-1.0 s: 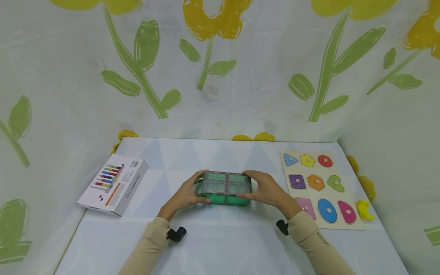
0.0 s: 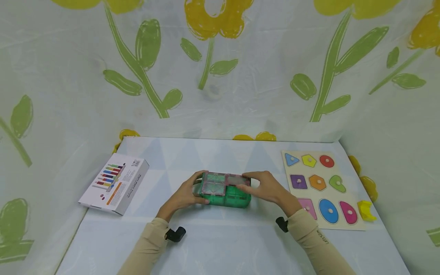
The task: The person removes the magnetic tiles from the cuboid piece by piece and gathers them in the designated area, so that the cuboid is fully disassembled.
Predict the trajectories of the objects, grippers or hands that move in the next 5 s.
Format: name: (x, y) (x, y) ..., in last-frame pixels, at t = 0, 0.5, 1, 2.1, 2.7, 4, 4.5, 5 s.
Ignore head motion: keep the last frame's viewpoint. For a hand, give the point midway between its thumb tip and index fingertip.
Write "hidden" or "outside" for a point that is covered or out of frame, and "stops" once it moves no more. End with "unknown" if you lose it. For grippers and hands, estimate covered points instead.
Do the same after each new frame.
pink square magnetic tile: (238, 180) (239, 171) (240, 171) (244, 161) (267, 160) stops
right hand: (239, 181) (241, 174) (240, 176) (245, 168) (270, 162) (273, 162) (275, 162) (259, 160)

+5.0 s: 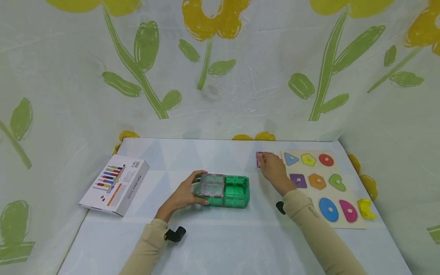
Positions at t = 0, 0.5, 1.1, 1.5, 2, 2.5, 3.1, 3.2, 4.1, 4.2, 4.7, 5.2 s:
green square magnetic tile: (247, 191) (245, 190) (243, 190) (243, 190) (244, 190) (249, 193) (249, 194) (250, 195) (257, 196) (257, 192) (254, 170) (247, 161)
right hand: (258, 160) (237, 178) (237, 182) (238, 183) (238, 183) (245, 186) (247, 189) (248, 189) (261, 191) (263, 188) (260, 170) (254, 163)

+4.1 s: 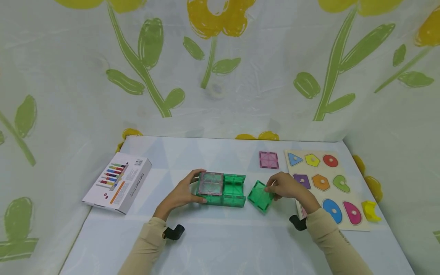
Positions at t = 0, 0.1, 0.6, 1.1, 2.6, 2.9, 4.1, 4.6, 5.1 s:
green and pink magnetic tile cuboid: (221, 190) (221, 190) (221, 190) (221, 190) (221, 190) (221, 190) (215, 200) stops
green square magnetic tile: (261, 196) (260, 192) (257, 170) (250, 161) (246, 160) stops
green square magnetic tile: (234, 180) (234, 180) (234, 180) (234, 180) (234, 180) (234, 180) (228, 189) stops
left hand: (205, 186) (205, 186) (205, 187) (204, 187) (205, 186) (205, 187) (200, 196) stops
right hand: (264, 191) (266, 188) (264, 170) (257, 163) (255, 164) (249, 165) (221, 191) stops

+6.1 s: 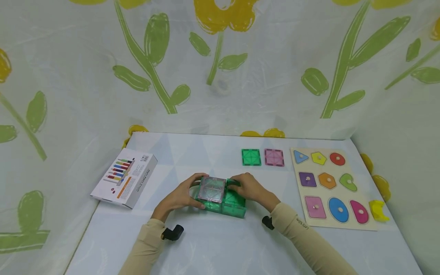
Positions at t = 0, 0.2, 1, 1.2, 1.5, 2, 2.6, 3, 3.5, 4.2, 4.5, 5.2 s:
green square magnetic tile: (234, 184) (234, 184) (240, 181) (247, 184) (253, 186) (242, 169) (232, 158) (230, 157) stops
right hand: (226, 189) (227, 188) (235, 183) (241, 182) (250, 184) (246, 171) (237, 159) (236, 157) (234, 157) (236, 158) (234, 170) (227, 213)

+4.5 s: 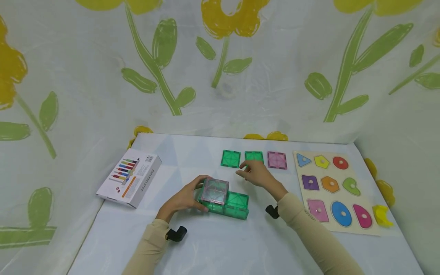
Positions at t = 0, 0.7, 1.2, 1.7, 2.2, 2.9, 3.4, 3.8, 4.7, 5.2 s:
green square magnetic tile: (236, 213) (236, 211) (235, 211) (235, 211) (235, 210) (235, 211) (235, 211) (235, 211) (237, 217) (245, 210)
right hand: (237, 172) (229, 214) (227, 215) (228, 215) (228, 216) (227, 216) (227, 216) (227, 217) (229, 221) (241, 205)

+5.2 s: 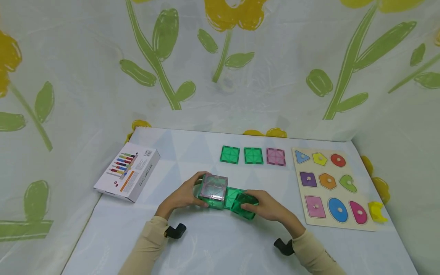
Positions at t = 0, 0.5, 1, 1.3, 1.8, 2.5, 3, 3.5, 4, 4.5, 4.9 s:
green square magnetic tile: (244, 206) (270, 186) (278, 182) stops
right hand: (240, 201) (267, 180) (278, 173) (279, 171) (280, 171) (281, 172) (281, 172) (282, 173) (278, 171) (252, 183) (238, 191)

